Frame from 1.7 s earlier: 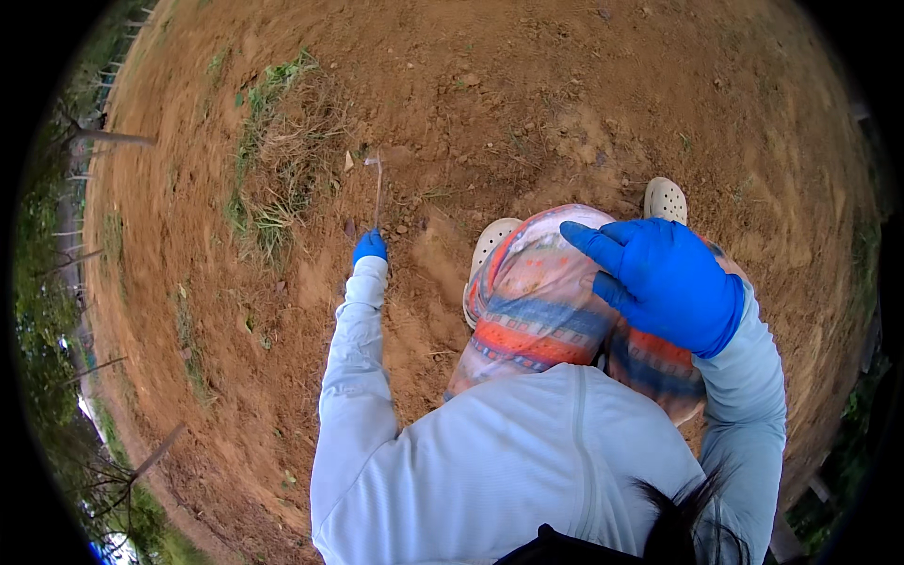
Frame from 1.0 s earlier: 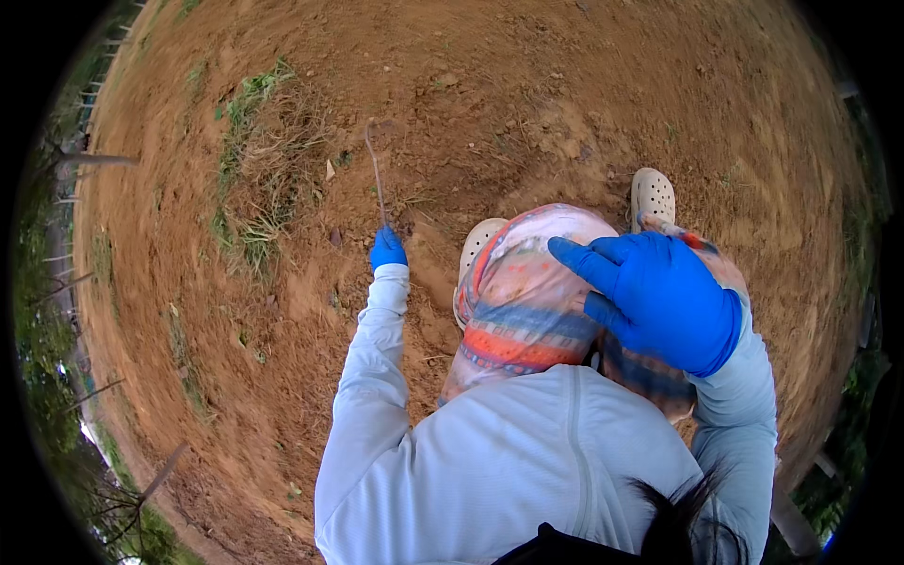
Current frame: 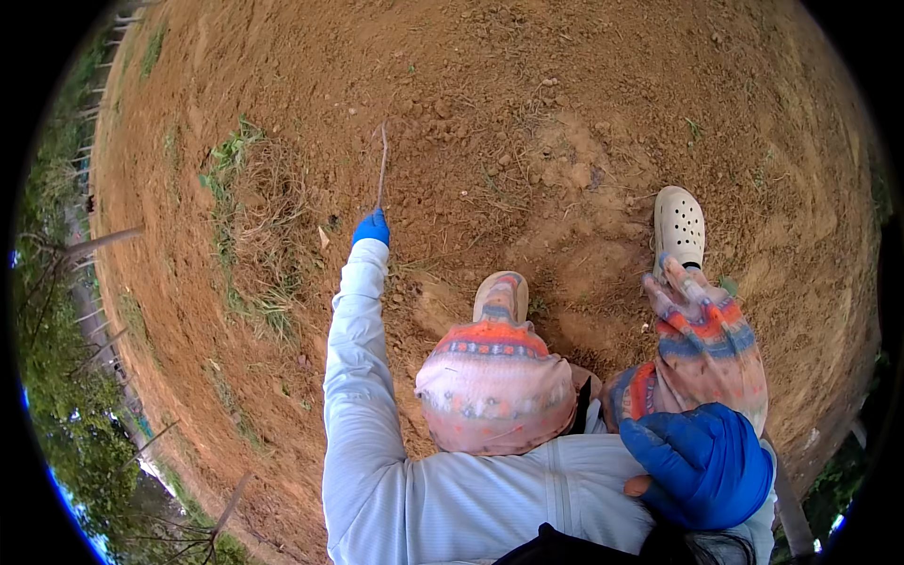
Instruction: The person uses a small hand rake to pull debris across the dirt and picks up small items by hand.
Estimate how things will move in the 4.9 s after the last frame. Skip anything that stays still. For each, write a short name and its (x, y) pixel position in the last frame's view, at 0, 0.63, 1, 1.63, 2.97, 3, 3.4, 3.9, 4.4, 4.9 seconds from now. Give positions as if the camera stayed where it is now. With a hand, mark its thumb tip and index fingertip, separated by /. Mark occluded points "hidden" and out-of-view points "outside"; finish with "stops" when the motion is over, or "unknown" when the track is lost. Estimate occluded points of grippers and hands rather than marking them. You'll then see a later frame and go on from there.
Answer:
small metal hand hoe: (383, 168) (407, 146) (387, 187) (375, 167) (401, 227) (401, 238) (400, 207) (400, 132) (414, 324) (360, 137)
left hand: (380, 202)/(380, 214) (393, 185)/(391, 196) (372, 244)/(370, 251) (370, 200)/(380, 218) (398, 275)/(401, 281) (398, 286)/(401, 290) (404, 251)/(407, 258) (388, 180)/(388, 195) (419, 361)/(423, 365) (362, 174)/(367, 189)
right hand: (614, 484)/(633, 436) (617, 498)/(631, 451) (618, 497)/(632, 450) (611, 488)/(622, 440) (625, 493)/(632, 437) (626, 493)/(634, 436) (623, 483)/(631, 422) (623, 474)/(623, 414) (622, 478)/(623, 418) (620, 468)/(633, 406)

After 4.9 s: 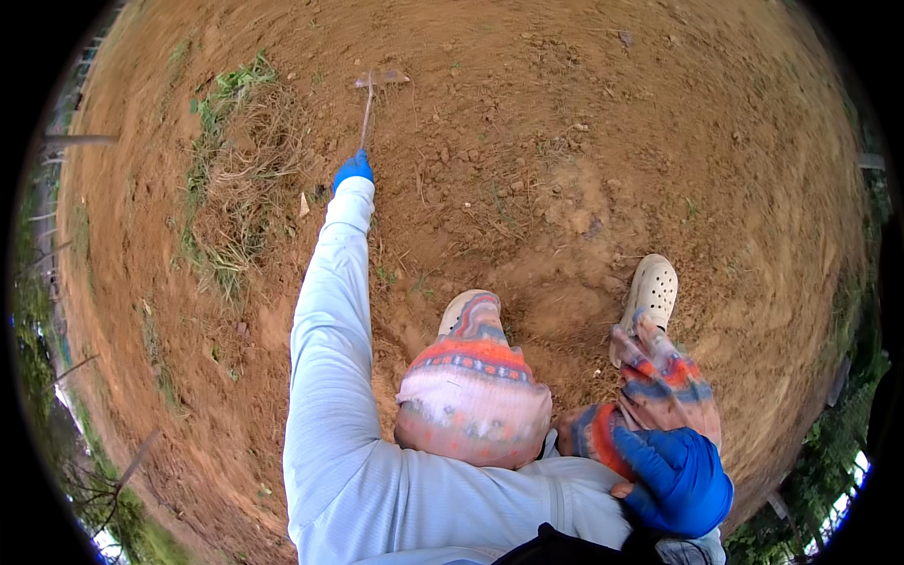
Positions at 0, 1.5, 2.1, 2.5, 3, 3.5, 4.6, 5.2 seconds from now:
small metal hand hoe: (367, 114) (502, 185) (352, 343) (357, 368) (339, 210) (338, 332) (389, 300) (417, 239)
left hand: (358, 152)/(355, 169) (454, 218)/(441, 224) (343, 385)/(341, 388) (363, 404)/(366, 407) (340, 253)/(342, 261) (339, 367)/(341, 372) (365, 345)/(360, 345) (388, 288)/(382, 289)
right hand: (607, 494)/(625, 441) (614, 501)/(629, 449) (637, 475)/(654, 427) (681, 448)/(695, 410) (690, 425)/(708, 390) (671, 431)/(687, 391) (658, 453)/(675, 415) (651, 472)/(668, 431)

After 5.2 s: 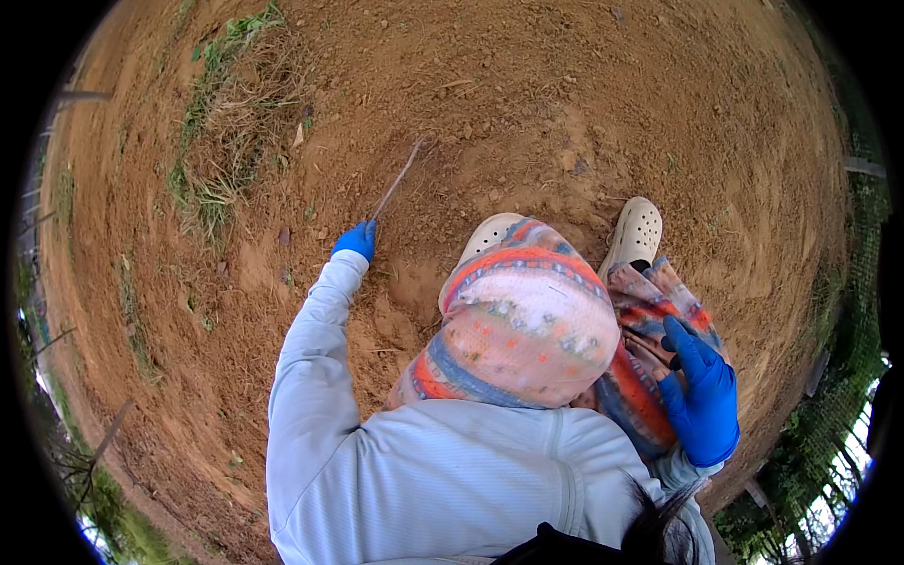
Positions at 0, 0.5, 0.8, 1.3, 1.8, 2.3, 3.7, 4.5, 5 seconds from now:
small metal hand hoe: (398, 179) (551, 103) (513, 138) (383, 236) (375, 175) (388, 141) (484, 127) (499, 138) (496, 183)
left hand: (368, 226)/(361, 230) (516, 125)/(499, 133) (480, 162)/(463, 170) (357, 272)/(349, 277) (361, 230)/(360, 234) (390, 201)/(404, 204) (407, 48)/(401, 58) (399, 91)/(408, 68) (407, 107)/(391, 105)
right hand: (657, 369)/(669, 321) (649, 381)/(661, 328) (649, 382)/(660, 328) (650, 362)/(662, 314) (647, 354)/(656, 307) (636, 345)/(641, 294) (570, 220)/(569, 183) (611, 213)/(599, 187) (606, 233)/(584, 201)

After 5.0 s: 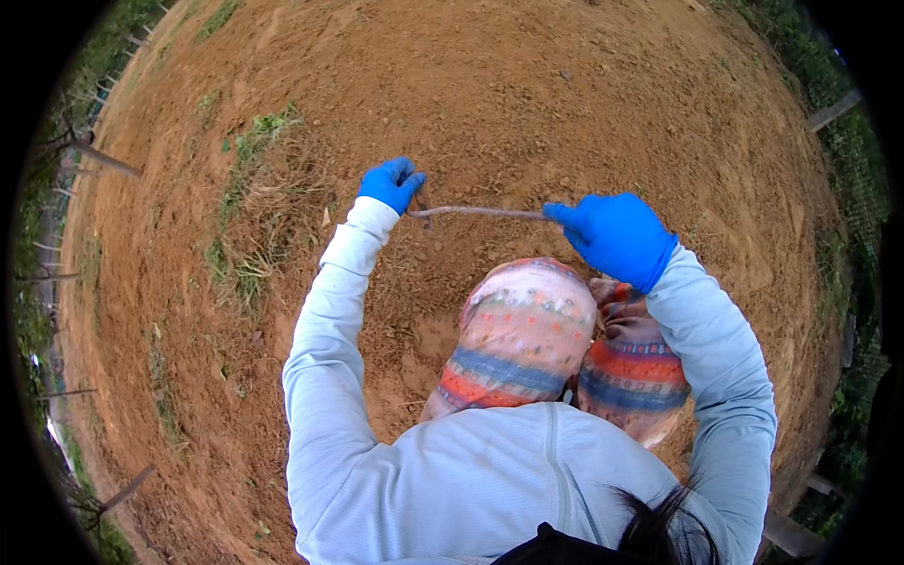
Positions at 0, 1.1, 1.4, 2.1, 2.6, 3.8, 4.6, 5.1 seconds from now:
small metal hand hoe: (489, 212) (465, 192) (477, 187) (518, 164) (521, 168) (510, 165) (545, 142) (499, 210)
left hand: (423, 175)/(411, 176) (414, 157)/(404, 166) (419, 168)/(412, 162) (420, 197)/(416, 170) (405, 140)/(421, 130) (406, 136)/(433, 142) (422, 192)/(417, 163) (405, 184)/(411, 141)
right hand: (576, 232)/(554, 213) (553, 237)/(540, 212) (560, 231)/(549, 207) (587, 205)/(582, 197) (597, 202)/(584, 221) (596, 209)/(582, 222) (631, 196)/(611, 214) (608, 228)/(595, 249)

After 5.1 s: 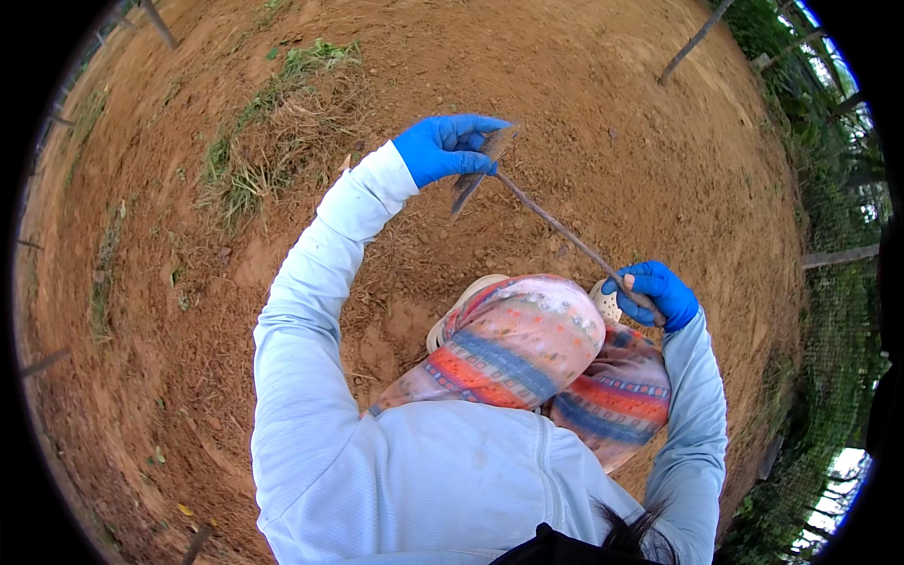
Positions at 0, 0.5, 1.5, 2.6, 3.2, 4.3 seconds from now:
small metal hand hoe: (554, 223) (537, 238) (546, 218) (550, 224) (554, 208) (481, 239)
left hand: (485, 163)/(503, 129) (482, 155)/(475, 169) (448, 171)/(465, 175) (468, 189)/(465, 190) (434, 173)/(453, 184) (401, 221)/(403, 207)
right hand: (632, 275)/(612, 289) (616, 282)/(601, 294) (621, 271)/(601, 282) (601, 265)/(582, 276) (633, 271)/(609, 279) (597, 307)/(585, 276)

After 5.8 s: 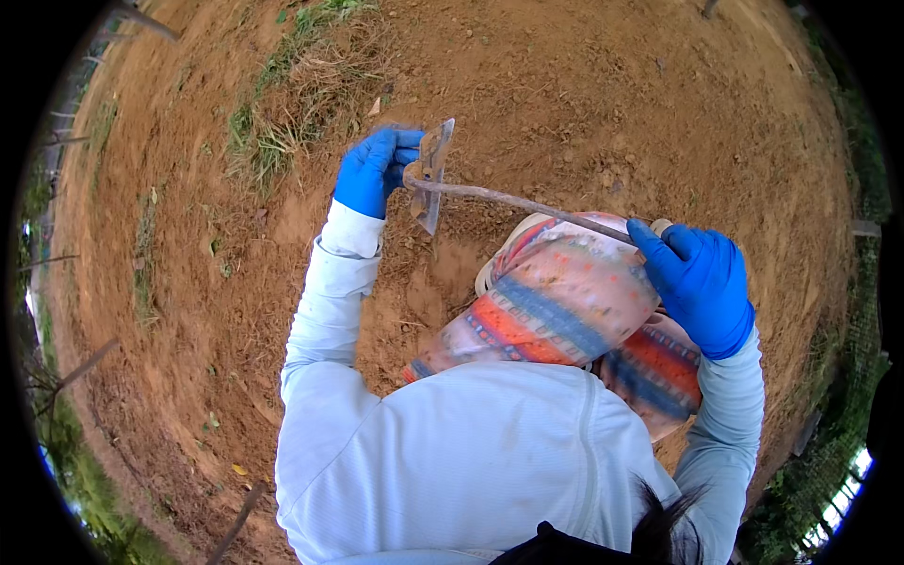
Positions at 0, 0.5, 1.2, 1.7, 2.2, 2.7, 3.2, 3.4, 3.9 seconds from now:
small metal hand hoe: (514, 201) (531, 178) (474, 114) (403, 207) (371, 229) (404, 243) (571, 107) (591, 106) (454, 195)
left hand: (393, 138)/(415, 137) (418, 185)/(430, 183) (539, 152)/(561, 144) (408, 228)/(415, 230) (379, 269)/(382, 278) (388, 286)/(380, 289) (548, 134)/(533, 140) (570, 124)/(554, 129) (422, 226)/(412, 230)
right hand: (665, 265)/(638, 225) (661, 253)/(643, 217) (568, 190)/(569, 159) (631, 209)/(629, 164) (635, 233)/(632, 200) (659, 248)/(657, 219) (682, 265)/(678, 231) (683, 277)/(680, 238) (669, 271)/(663, 231)

